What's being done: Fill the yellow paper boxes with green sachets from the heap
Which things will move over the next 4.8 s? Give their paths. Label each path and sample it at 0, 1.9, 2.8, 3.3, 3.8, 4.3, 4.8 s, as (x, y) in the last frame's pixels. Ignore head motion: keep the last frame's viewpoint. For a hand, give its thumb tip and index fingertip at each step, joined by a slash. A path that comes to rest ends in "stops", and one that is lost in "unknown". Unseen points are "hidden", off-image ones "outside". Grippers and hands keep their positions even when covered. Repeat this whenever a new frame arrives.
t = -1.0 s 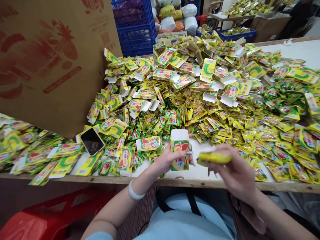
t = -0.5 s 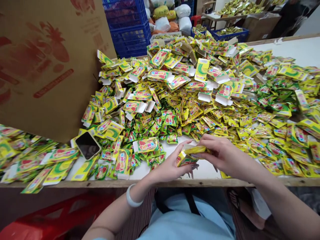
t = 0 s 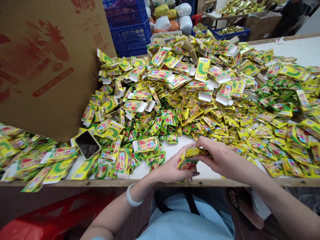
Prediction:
yellow paper box: (186, 161) (292, 133) stops
yellow paper box: (146, 144) (146, 144) (146, 144) (157, 147) (149, 137) (164, 151) (171, 145)
small stack of yellow and green sachets: hidden hidden (176, 161) (179, 155) (192, 142) (176, 150) hidden
left hand: (198, 177)/(196, 145) (170, 141)/(176, 135) (178, 165)/(176, 157) (157, 151)/(162, 141) (165, 137)/(175, 136) (188, 172)/(182, 165) (193, 178)/(194, 151)

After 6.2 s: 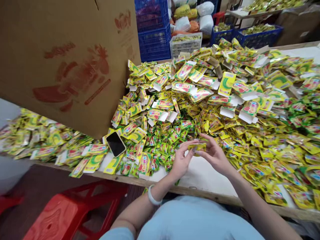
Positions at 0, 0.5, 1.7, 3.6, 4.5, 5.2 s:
yellow paper box: (157, 115) (158, 118) (194, 160) hidden hidden hidden
small stack of yellow and green sachets: (198, 146) (208, 159) (202, 158) hidden hidden hidden
yellow paper box: hidden hidden (171, 121) (171, 121) (172, 125) (185, 141)
small stack of yellow and green sachets: hidden hidden hidden (195, 147) (212, 161) (215, 153)
left hand: (194, 147)/(198, 146) (156, 121)/(160, 113) (204, 171)/(195, 140) (188, 144)/(189, 148) (167, 129)/(178, 121) (190, 143)/(183, 139)
right hand: (197, 150)/(199, 140) (207, 160)/(205, 163) (202, 160)/(199, 158) (212, 149)/(207, 151) (212, 161)/(208, 161) (214, 156)/(213, 155)

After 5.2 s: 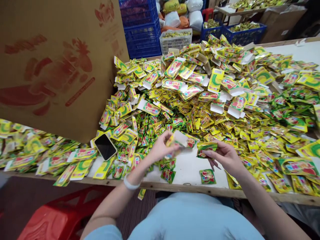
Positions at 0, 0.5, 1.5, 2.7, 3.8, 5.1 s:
yellow paper box: (175, 140) (190, 172) (306, 132) (306, 132) hidden hidden
small stack of yellow and green sachets: (206, 149) (196, 167) hidden hidden hidden hidden
yellow paper box: (188, 142) (188, 151) (188, 151) (188, 151) (198, 159) (295, 141)
small stack of yellow and green sachets: hidden hidden hidden (203, 165) (207, 152) hidden
left hand: (182, 142)/(175, 137) (200, 183)/(195, 160) (191, 153)/(192, 148) (203, 159)/(204, 158) (211, 172)/(201, 156) (176, 151)/(185, 144)
right hand: (206, 153)/(205, 152) (195, 168)/(190, 167) (237, 166)/(233, 158) (206, 159)/(206, 163) (209, 156)/(208, 156) unknown

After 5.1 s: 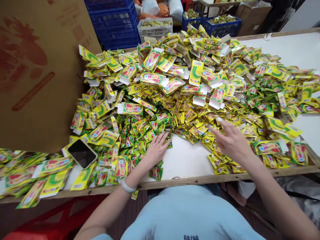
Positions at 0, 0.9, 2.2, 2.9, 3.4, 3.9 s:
yellow paper box: hidden hidden (169, 147) (182, 162) (196, 165) (271, 119)
small stack of yellow and green sachets: hidden (183, 144) (198, 144) (185, 157) hidden hidden
left hand: (163, 149)/(172, 140) (181, 145)/(182, 147) (177, 143)/(178, 142) (193, 176)/(189, 161) (206, 184)/(202, 152) (146, 138)/(150, 132)

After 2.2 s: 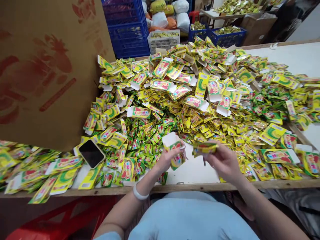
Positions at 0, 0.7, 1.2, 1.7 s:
yellow paper box: (175, 151) (187, 166) (201, 170) (279, 126)
small stack of yellow and green sachets: (205, 148) (191, 160) hidden hidden
left hand: (183, 146)/(184, 145) (199, 180)/(195, 165) (212, 190)/(208, 157) (153, 140)/(156, 135)
right hand: (201, 157)/(196, 150) (194, 161)/(192, 165) (203, 173)/(201, 180) (210, 145)/(207, 137)

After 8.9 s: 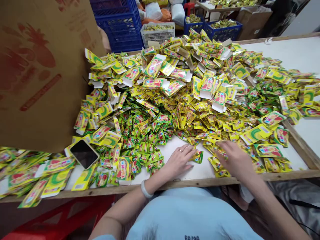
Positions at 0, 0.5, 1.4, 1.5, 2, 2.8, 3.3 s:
small stack of yellow and green sachets: (195, 155) (190, 147) (190, 153) (190, 155) (198, 146) (184, 153) hidden
yellow paper box: hidden hidden hidden hidden (140, 122) (178, 158) (182, 161)
left hand: (194, 165)/(197, 151) (178, 147)/(182, 145) (157, 125)/(156, 124) (145, 109)/(143, 111) (139, 117)/(141, 115) (191, 168)/(187, 157) (191, 177)/(192, 154)
right hand: (219, 152)/(217, 145) (199, 154)/(197, 159) (193, 155)/(187, 156) (198, 156)/(190, 157) (196, 150)/(197, 149) (186, 155)/(183, 159) (190, 168)/(184, 170)

